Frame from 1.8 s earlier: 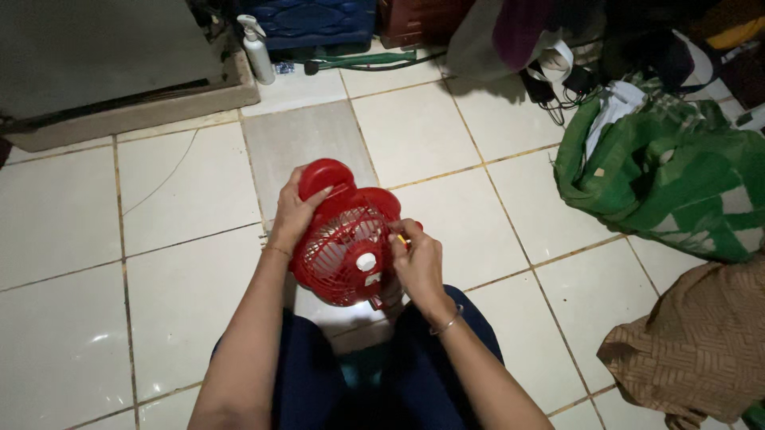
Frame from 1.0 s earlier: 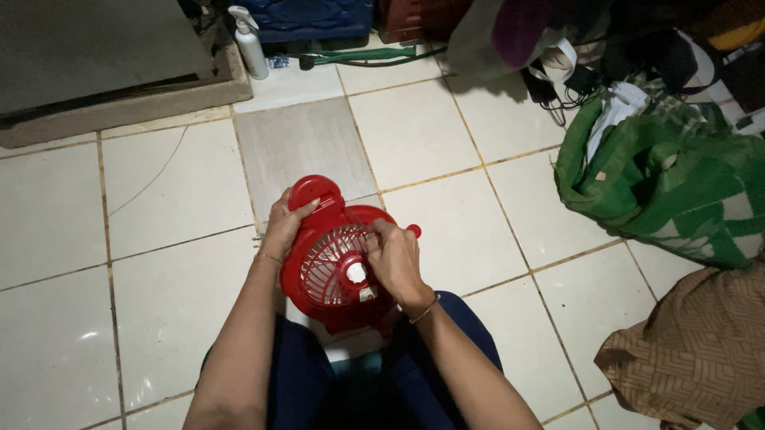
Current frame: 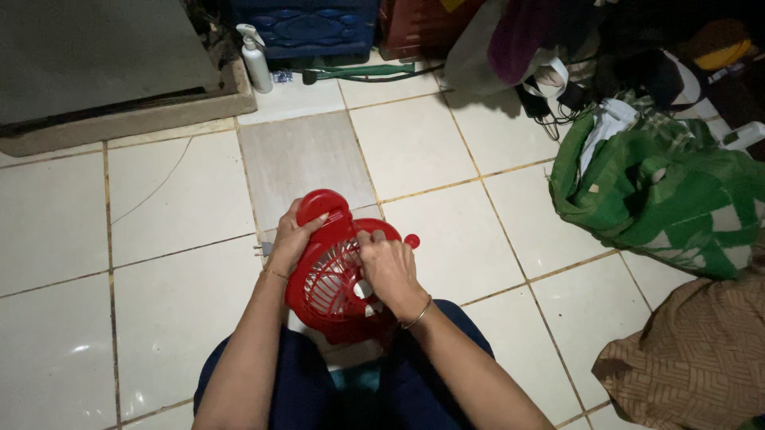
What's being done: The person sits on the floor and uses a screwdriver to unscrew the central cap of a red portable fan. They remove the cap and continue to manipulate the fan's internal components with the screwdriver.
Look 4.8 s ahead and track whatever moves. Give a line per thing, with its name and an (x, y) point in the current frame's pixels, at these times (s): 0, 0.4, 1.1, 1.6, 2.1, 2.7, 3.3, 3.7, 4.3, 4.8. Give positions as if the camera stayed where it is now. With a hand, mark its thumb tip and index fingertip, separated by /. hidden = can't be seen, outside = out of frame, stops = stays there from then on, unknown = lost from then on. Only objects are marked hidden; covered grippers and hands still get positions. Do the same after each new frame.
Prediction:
yellow-handled screwdriver: (357, 239) (368, 245) (360, 240) (380, 252) stops
right hand: (366, 249)/(366, 232) (376, 239)/(369, 240) (380, 255)/(371, 239) (382, 246)/(373, 244) (375, 250)/(377, 248) (381, 245)/(376, 249) (381, 257)/(382, 238) (380, 248)/(376, 253) (378, 248)/(385, 247) (387, 254)/(378, 259)

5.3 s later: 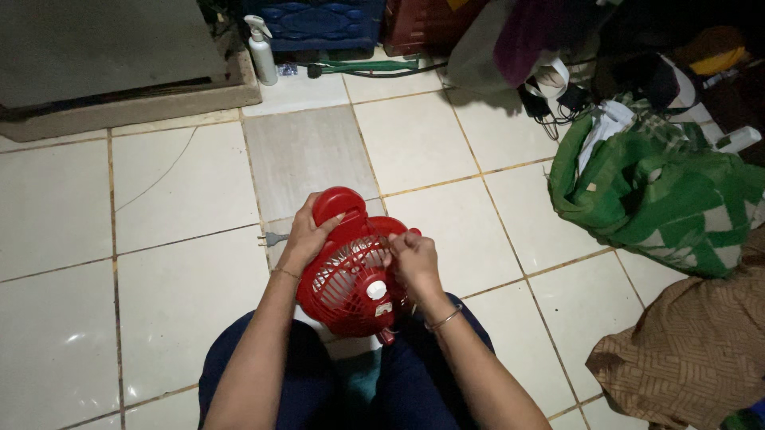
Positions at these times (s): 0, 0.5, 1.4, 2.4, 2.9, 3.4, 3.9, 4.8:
red portable fan: (350, 268) (350, 268) (351, 267) (345, 266) (344, 265) (347, 258) (347, 252) (348, 247)
yellow-handled screwdriver: (387, 245) (381, 243) (378, 242) (375, 240) (377, 241) (373, 228) (382, 232) (383, 225)
left hand: (342, 216)/(336, 196) (339, 217)/(333, 197) (338, 220)/(329, 197) (331, 216)/(321, 195) (332, 213)/(325, 192) (337, 206)/(327, 183) (335, 199)/(325, 178) (328, 190)/(318, 180)
right hand: (393, 238)/(387, 246) (384, 244)/(379, 241) (387, 247)/(381, 249) (379, 242)/(379, 242) (383, 237)/(376, 242) (379, 234)/(375, 234) (387, 223)/(377, 221) (390, 217)/(376, 219)

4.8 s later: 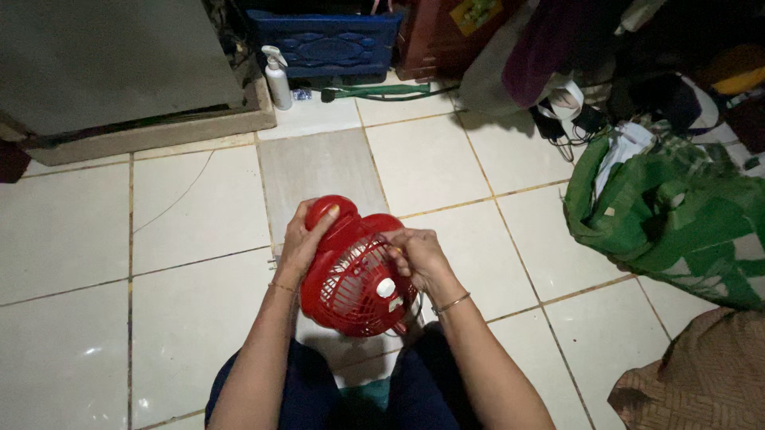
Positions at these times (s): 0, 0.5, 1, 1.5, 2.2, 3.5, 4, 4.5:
yellow-handled screwdriver: (391, 247) (382, 242) (359, 261) (349, 260) (350, 254) (364, 269) (349, 262) (356, 263)
left hand: (336, 213)/(326, 203) (327, 206)/(326, 201) (320, 199)/(318, 197) (314, 197)/(312, 198) (317, 199)/(313, 198) (327, 198)/(320, 198) (327, 200)/(322, 198) (321, 198)/(319, 197)
right hand: (398, 240)/(384, 241) (389, 239)/(384, 242) (370, 268)/(366, 266) (358, 263)/(353, 263) (355, 258)/(346, 252) (366, 259)/(355, 259) (356, 271)/(351, 265) (361, 268)/(352, 264)

